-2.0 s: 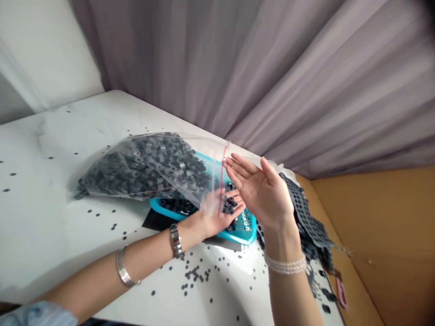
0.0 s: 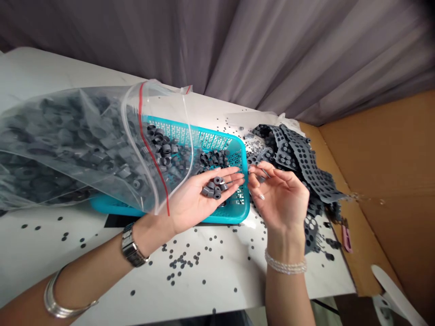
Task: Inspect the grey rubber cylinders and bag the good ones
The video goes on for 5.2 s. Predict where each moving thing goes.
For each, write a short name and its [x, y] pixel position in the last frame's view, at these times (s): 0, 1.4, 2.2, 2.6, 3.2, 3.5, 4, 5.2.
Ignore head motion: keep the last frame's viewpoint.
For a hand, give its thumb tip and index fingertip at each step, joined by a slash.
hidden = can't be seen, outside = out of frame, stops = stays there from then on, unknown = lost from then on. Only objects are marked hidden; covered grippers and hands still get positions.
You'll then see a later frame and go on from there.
left hand: [222, 170]/[236, 165] [214, 166]/[233, 167] [211, 165]/[228, 166] [211, 163]/[229, 163] [217, 166]/[235, 166] [223, 174]/[228, 171] [222, 173]/[229, 170] unknown
right hand: [272, 166]/[261, 166] [255, 168]/[256, 169] [267, 162]/[265, 158] [259, 171]/[254, 165] [223, 183]/[217, 183] [230, 178]/[225, 175] [227, 179]/[223, 172] [228, 194]/[217, 183]

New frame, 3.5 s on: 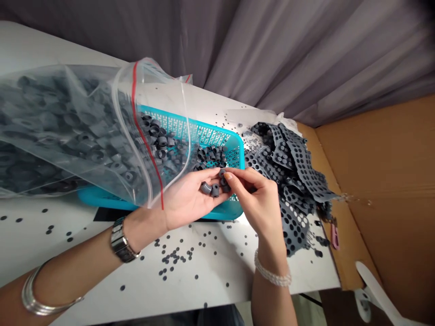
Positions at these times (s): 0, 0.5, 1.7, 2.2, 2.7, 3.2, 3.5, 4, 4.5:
grey rubber cylinder: hidden hidden hidden hidden hidden [221, 180] [238, 174] [265, 168] hidden
right hand: [228, 174]/[222, 171] [224, 175]/[220, 168] [224, 191]/[213, 179] [225, 187]/[219, 178] [223, 187]/[215, 184] [228, 184]/[226, 171] [241, 174]/[232, 172] [268, 165]/[258, 171] [218, 190]/[215, 175]

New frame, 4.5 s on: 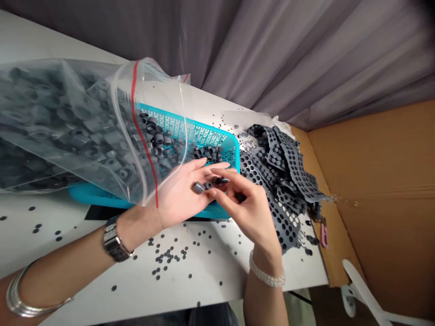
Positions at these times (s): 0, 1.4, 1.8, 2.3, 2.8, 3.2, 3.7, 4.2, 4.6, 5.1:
handful of grey rubber cylinders: [207, 186] [208, 181] [199, 186] [202, 189] [201, 192] [200, 189] [199, 189] [197, 184] [196, 181] [194, 177]
grey rubber cylinder: hidden hidden hidden hidden hidden hidden hidden [223, 179] [223, 182] [250, 176]
left hand: [209, 161]/[228, 162] [206, 158]/[227, 163] [208, 159]/[229, 163] [221, 173]/[231, 167] [221, 175]/[228, 171] [219, 172]/[226, 167] [221, 179]/[229, 163] [224, 184]/[232, 157] [224, 187]/[234, 158] [202, 159]/[216, 156]
right hand: [214, 189]/[211, 174] [248, 170]/[240, 170] [222, 175]/[219, 172] [234, 169]/[229, 167] [227, 181]/[227, 168] [240, 175]/[233, 169] [258, 166]/[250, 168] [228, 183]/[225, 171] [223, 187]/[220, 175] [256, 175]/[247, 171]

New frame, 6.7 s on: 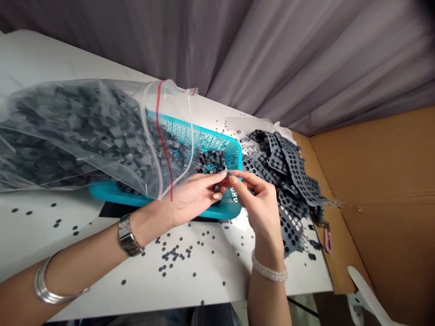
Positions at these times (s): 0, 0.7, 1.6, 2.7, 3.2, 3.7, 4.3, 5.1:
left hand: [227, 171]/[231, 176] [221, 170]/[229, 171] [210, 163]/[228, 165] [212, 167]/[231, 173] unknown
right hand: [231, 178]/[227, 175] [240, 171]/[232, 176] [226, 188]/[224, 178] [222, 192]/[218, 187] [218, 185]/[215, 179] [168, 87]/[153, 90] [225, 190]/[221, 189] [213, 181]/[204, 181]

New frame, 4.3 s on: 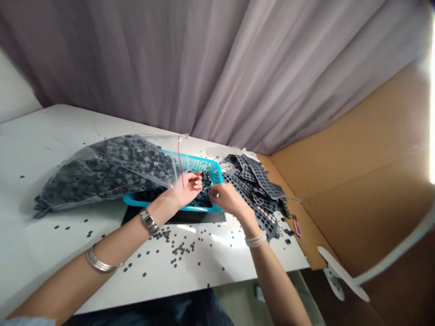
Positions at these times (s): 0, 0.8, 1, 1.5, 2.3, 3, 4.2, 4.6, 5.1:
handful of grey rubber cylinders: hidden [199, 190] [209, 177] [201, 186] [203, 187] [201, 187] stops
grey rubber cylinder: hidden hidden hidden hidden hidden [211, 181] [221, 175] [225, 173] hidden
left hand: [195, 166]/[201, 168] [190, 177]/[189, 173] [189, 177]/[190, 173] [199, 176]/[201, 176] [205, 178]/[206, 175] [208, 178]/[209, 171] [205, 178]/[208, 172] [205, 178]/[208, 172] [202, 176]/[205, 171]
right hand: [213, 195]/[210, 195] [204, 192]/[197, 193] [211, 179]/[205, 176] [206, 183]/[194, 181] [216, 178]/[207, 174] [214, 182]/[209, 177] [222, 175]/[219, 176] [227, 173]/[221, 174] [216, 179]/[210, 179]

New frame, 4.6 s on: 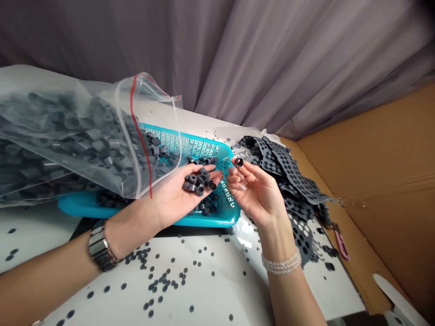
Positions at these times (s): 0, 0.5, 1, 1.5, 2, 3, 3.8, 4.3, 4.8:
grey rubber cylinder: hidden hidden [225, 166] [237, 180] hidden hidden hidden hidden hidden
grey rubber cylinder: hidden hidden hidden hidden [211, 173] [241, 165] hidden hidden hidden
grey rubber cylinder: hidden hidden hidden hidden hidden hidden [214, 181] [219, 175] [244, 164]
left hand: [206, 168]/[212, 158] [202, 166]/[206, 158] [201, 166]/[204, 155] [203, 166]/[206, 158] [211, 169]/[214, 166] [203, 169]/[212, 160] [199, 166]/[207, 157] [199, 165]/[208, 157] [200, 164]/[214, 162]
right hand: [243, 162]/[232, 163] [225, 171]/[215, 171] [227, 169]/[224, 167] [245, 161]/[236, 163] [215, 178]/[213, 171] [246, 162]/[236, 166] [222, 180]/[216, 178] [222, 177]/[219, 177] [249, 161]/[241, 166]

